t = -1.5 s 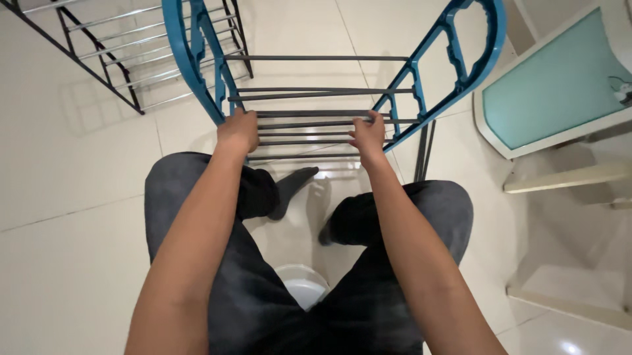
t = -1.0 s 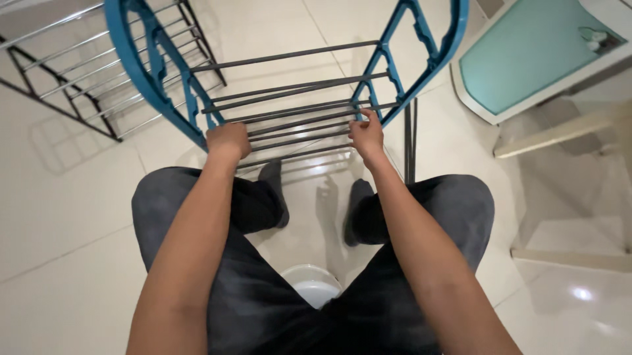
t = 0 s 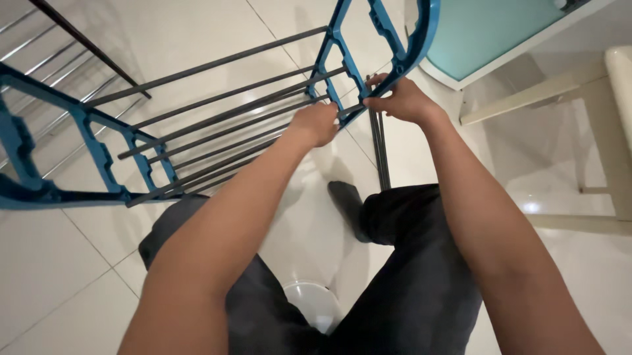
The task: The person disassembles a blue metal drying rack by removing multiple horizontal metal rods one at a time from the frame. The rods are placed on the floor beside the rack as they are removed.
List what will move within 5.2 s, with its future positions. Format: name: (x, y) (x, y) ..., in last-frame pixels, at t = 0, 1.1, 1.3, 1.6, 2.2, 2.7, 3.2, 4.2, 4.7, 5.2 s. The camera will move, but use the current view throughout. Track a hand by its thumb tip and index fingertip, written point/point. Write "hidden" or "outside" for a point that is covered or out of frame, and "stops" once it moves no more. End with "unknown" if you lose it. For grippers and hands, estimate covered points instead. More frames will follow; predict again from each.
left hand: (335, 128)/(330, 116) (349, 109)/(339, 107) (349, 112)/(339, 105) (351, 105)/(339, 116) (343, 110)/(329, 108) (345, 99)/(331, 114) (344, 100)/(329, 109) (341, 93)/(334, 105) (342, 98)/(332, 106) (334, 107)/(330, 93)
right hand: (369, 104)/(373, 86) (368, 97)/(367, 91) (368, 96)/(368, 88) (368, 96)/(367, 87) (367, 86)/(372, 73) (367, 84)/(368, 74) (367, 81)/(369, 72) stops

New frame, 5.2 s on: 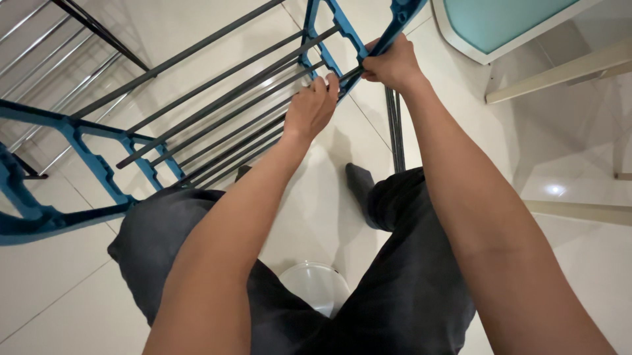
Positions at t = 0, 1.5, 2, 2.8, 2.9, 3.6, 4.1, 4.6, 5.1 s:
dark metal rod: (247, 145) (247, 150) (248, 151) (284, 97) (287, 99) (364, 76) (450, 75) (554, 49) (517, 53)
left hand: (329, 93)/(324, 78) (337, 82)/(323, 100) (325, 97)/(321, 98) (331, 50)/(326, 64) (335, 43)/(331, 53) (377, 11)/(388, 18) (493, 56)/(481, 53) (542, 95)/(535, 85) (512, 110)/(501, 101)
right hand: (365, 60)/(368, 51) (363, 59)/(366, 47) (365, 59)/(366, 50) (362, 63)/(375, 55) (364, 73)/(380, 71) (368, 183)/(367, 181) (415, 186)/(414, 185) (452, 169)/(452, 173) (462, 183)/(468, 181)

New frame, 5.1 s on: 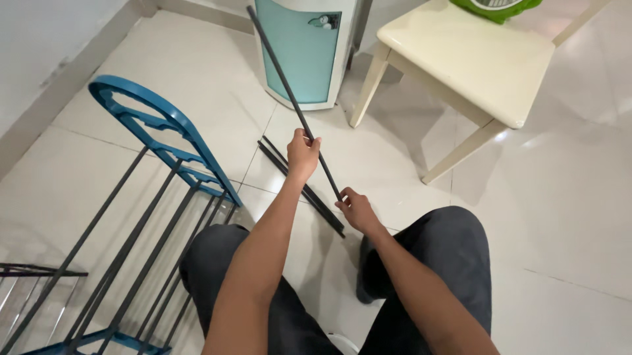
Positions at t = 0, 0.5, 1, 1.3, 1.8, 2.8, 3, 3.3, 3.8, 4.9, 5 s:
dark metal rod: (296, 106) (270, 147) (266, 192) (273, 191) (274, 190) (268, 184) (268, 184) (268, 186) hidden hidden hidden
bunch of dark metal rods: (305, 188) (305, 188) (305, 188) (305, 188) (305, 188) (276, 179) (276, 179) (275, 181) (275, 183) (286, 187) (286, 187)
left hand: (320, 140)/(311, 138) (300, 184)/(295, 181) (291, 216)/(288, 214) (297, 219)/(293, 216) (302, 221)/(296, 217) (297, 219)/(292, 216) (295, 218)/(292, 216) (294, 217)/(292, 213) (296, 220)/(292, 211) (291, 214)/(286, 202) (289, 213)/(285, 199)
right hand: (337, 203)/(341, 198) (319, 217)/(320, 212) (311, 239)/(310, 238) (311, 239)/(311, 237) (314, 239)/(316, 235) (309, 227)/(308, 220) (308, 226)/(305, 219) (309, 218)/(308, 210) (310, 219)/(305, 214) (300, 212)/(301, 197) (297, 210)/(299, 194)

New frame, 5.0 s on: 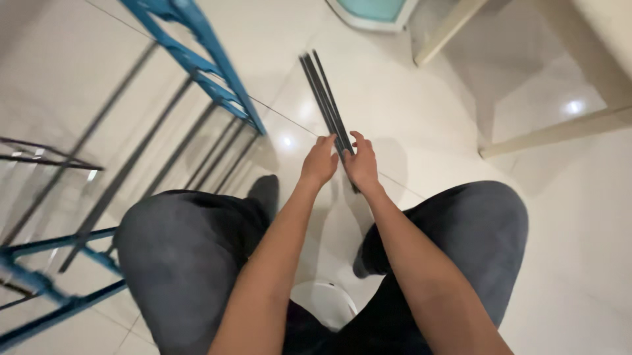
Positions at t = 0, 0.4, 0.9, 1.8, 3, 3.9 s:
dark metal rod: (126, 170) (126, 170) (139, 172) (158, 161) (151, 157) (156, 162)
left hand: (335, 155)/(333, 135) (273, 184)/(265, 161) (148, 244)/(131, 223) (110, 271)/(98, 254) (77, 243)/(59, 236) (138, 144)/(127, 141)
right hand: (345, 153)/(352, 133) (287, 167)/(293, 139) (218, 210)/(205, 187) (179, 133)/(171, 114) (176, 103)/(168, 75) (202, 77)/(188, 55)

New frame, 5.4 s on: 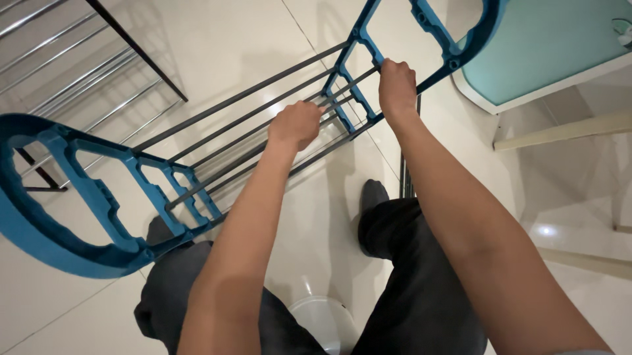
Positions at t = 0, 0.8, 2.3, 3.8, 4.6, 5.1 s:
dark metal rod: (276, 135) (272, 131) (276, 138) (305, 93) (470, 111) (507, 139)
left hand: (321, 109)/(309, 122) (321, 106)/(303, 109) (317, 108)/(307, 126) (313, 79)/(312, 69) (445, 180)/(450, 158) (491, 190)/(502, 167)
right hand: (387, 73)/(386, 74) (382, 67)/(385, 71) (386, 63)/(386, 73) (322, 119)/(319, 114) (415, 198)/(410, 180) (443, 235)/(441, 230)

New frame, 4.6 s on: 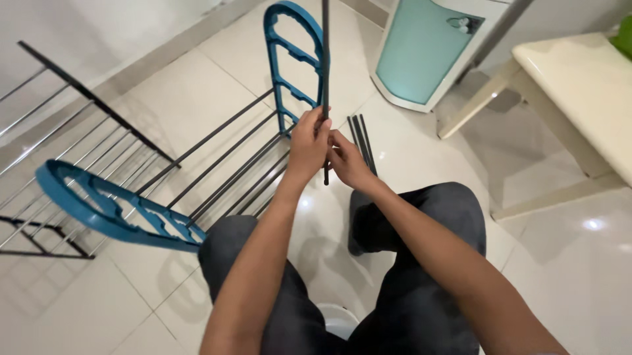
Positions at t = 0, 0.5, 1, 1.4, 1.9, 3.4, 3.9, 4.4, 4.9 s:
blue drying rack with dark rods: (219, 168) (219, 168) (219, 168) (219, 168) (219, 168) (219, 168) (219, 168) (219, 168) (249, 155)
dark metal rod: (326, 79) (377, 95) (391, 98) (375, 121) (367, 159) (357, 153) hidden hidden hidden
left hand: (329, 123)/(328, 110) (379, 129)/(379, 112) (385, 153)/(382, 138) (376, 189)/(374, 174) (358, 203)/(358, 193) (366, 188)/(355, 178) (356, 177)/(353, 170) (256, 170)/(248, 162) (173, 251)/(170, 248)
right hand: (326, 147)/(319, 137) (375, 179)/(374, 178) (375, 188)/(376, 181) (382, 198)/(381, 191) (377, 214)/(376, 210) (372, 197)/(372, 184) (365, 181)/(370, 165) (317, 157)/(311, 140) (288, 166)/(279, 152)

